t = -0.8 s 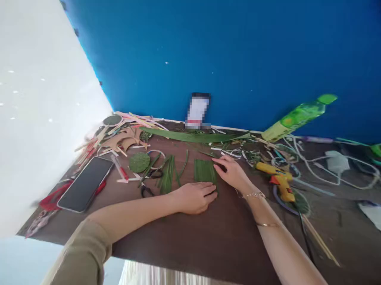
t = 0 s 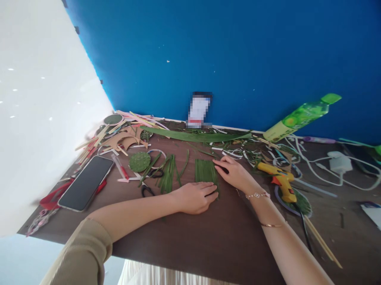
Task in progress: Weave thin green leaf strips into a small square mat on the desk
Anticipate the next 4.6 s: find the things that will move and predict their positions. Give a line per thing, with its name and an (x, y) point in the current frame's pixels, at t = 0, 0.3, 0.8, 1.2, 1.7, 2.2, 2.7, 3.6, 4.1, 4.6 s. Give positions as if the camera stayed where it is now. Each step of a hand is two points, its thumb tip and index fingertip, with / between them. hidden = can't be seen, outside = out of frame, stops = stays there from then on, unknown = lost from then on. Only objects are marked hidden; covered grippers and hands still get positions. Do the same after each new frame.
round cardboard disc with woven green leaf face: (139, 162) (139, 162) (139, 162) (139, 162) (139, 162) (138, 164) (185, 159) (207, 170) (207, 170) (204, 168)
left hand: (211, 202)/(217, 194) (211, 202)/(217, 194) (210, 203)/(217, 194) (209, 202)/(217, 194) (211, 204)/(219, 196) (209, 207)/(218, 195) (211, 204)/(218, 195) (212, 204)/(217, 198) (201, 187)/(202, 184) (207, 183)/(205, 174)
right hand: (217, 165)/(211, 160) (222, 167)/(210, 161) (224, 170)/(211, 164) (225, 174)/(211, 168) (211, 166)/(203, 165) (139, 170)/(141, 154) (184, 169)/(188, 139) (217, 175)/(225, 153) (224, 174)/(223, 159) (229, 173)/(225, 160)

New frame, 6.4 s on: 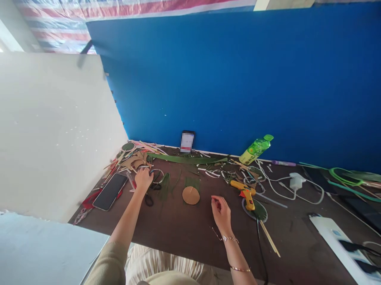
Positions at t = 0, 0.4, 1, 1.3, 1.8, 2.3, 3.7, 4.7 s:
round cardboard disc with woven green leaf face: (190, 196) (192, 197) (193, 198) (193, 198) (192, 197) (191, 196) (146, 173) (146, 173)
left hand: (151, 172)/(149, 171) (194, 192)/(197, 184) (193, 191)/(196, 185) (193, 191)/(196, 186) (197, 188)/(196, 183) (192, 187)/(188, 181) (176, 176)/(176, 172) (189, 186)/(192, 183)
right hand: (212, 199)/(210, 199) (213, 201)/(211, 200) (211, 201)/(208, 200) (210, 201)/(207, 200) (211, 201)/(208, 200) (212, 201)/(209, 200) (212, 199)/(209, 200) (235, 199)/(231, 196)

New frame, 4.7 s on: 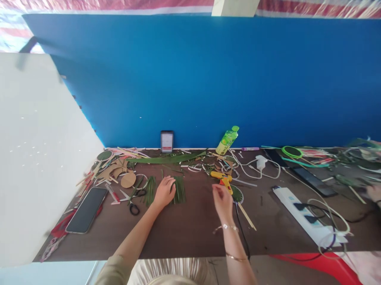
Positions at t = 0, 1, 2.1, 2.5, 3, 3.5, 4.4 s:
yellow hot glue gun: (224, 179) (233, 171) (233, 170) (202, 168) (189, 170) (187, 171) (186, 171)
left hand: (173, 184)/(176, 180) (171, 187)/(175, 187) (178, 197)/(181, 191) (180, 204)/(183, 190) (181, 203)/(181, 188) stops
right hand: (215, 187)/(212, 186) (229, 178)/(241, 173) (225, 176)/(235, 175) (197, 174)/(205, 171) (187, 178)/(193, 170) (187, 179)/(191, 171) (186, 179)/(190, 171)

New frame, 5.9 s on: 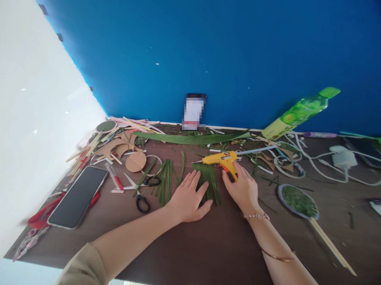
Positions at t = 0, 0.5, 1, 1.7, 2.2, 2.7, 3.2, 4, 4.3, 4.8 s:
yellow hot glue gun: (224, 159) (226, 160) (229, 160) (232, 161) (234, 161) (236, 162) (239, 162) (242, 163) (243, 163) (246, 163)
right hand: (225, 170)/(230, 160) (227, 171)/(233, 160) (230, 171)/(236, 161) (233, 171)/(239, 162) (235, 172)/(241, 163) (237, 173)/(244, 163) (239, 173)/(246, 164) (244, 173)/(249, 165) (245, 174)/(250, 165) (248, 174)/(252, 165)

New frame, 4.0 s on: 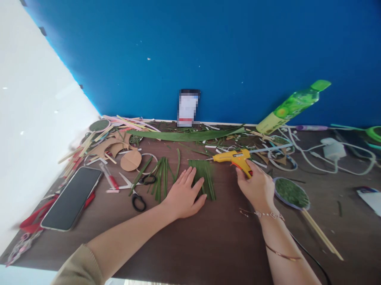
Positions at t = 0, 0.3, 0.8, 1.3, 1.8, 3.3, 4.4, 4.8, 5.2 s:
yellow hot glue gun: (237, 158) (238, 158) (241, 157) (242, 156) (232, 154) (275, 176) stops
thin white strip: hidden hidden hidden hidden hidden (212, 151) (195, 158) stops
right hand: (239, 168)/(244, 159) (240, 168)/(245, 160) (243, 169)/(246, 159) (245, 167)/(249, 157) (244, 168)/(238, 154) (219, 153)/(215, 156) (204, 154)/(199, 158) (207, 155)/(197, 158) (209, 156)/(199, 159)

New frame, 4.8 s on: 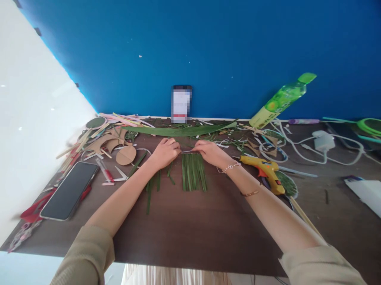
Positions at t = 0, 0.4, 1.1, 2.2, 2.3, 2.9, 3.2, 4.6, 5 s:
left hand: (179, 152)/(178, 153) (178, 152)/(179, 154) (178, 157)/(180, 154) stops
right hand: (199, 149)/(190, 152) (202, 150)/(192, 153) (202, 150)/(192, 153) (207, 154)/(194, 147) (207, 155)/(194, 148) (207, 155)/(194, 146) (203, 155)/(190, 147) (226, 138)/(219, 131) (208, 142)/(203, 137)

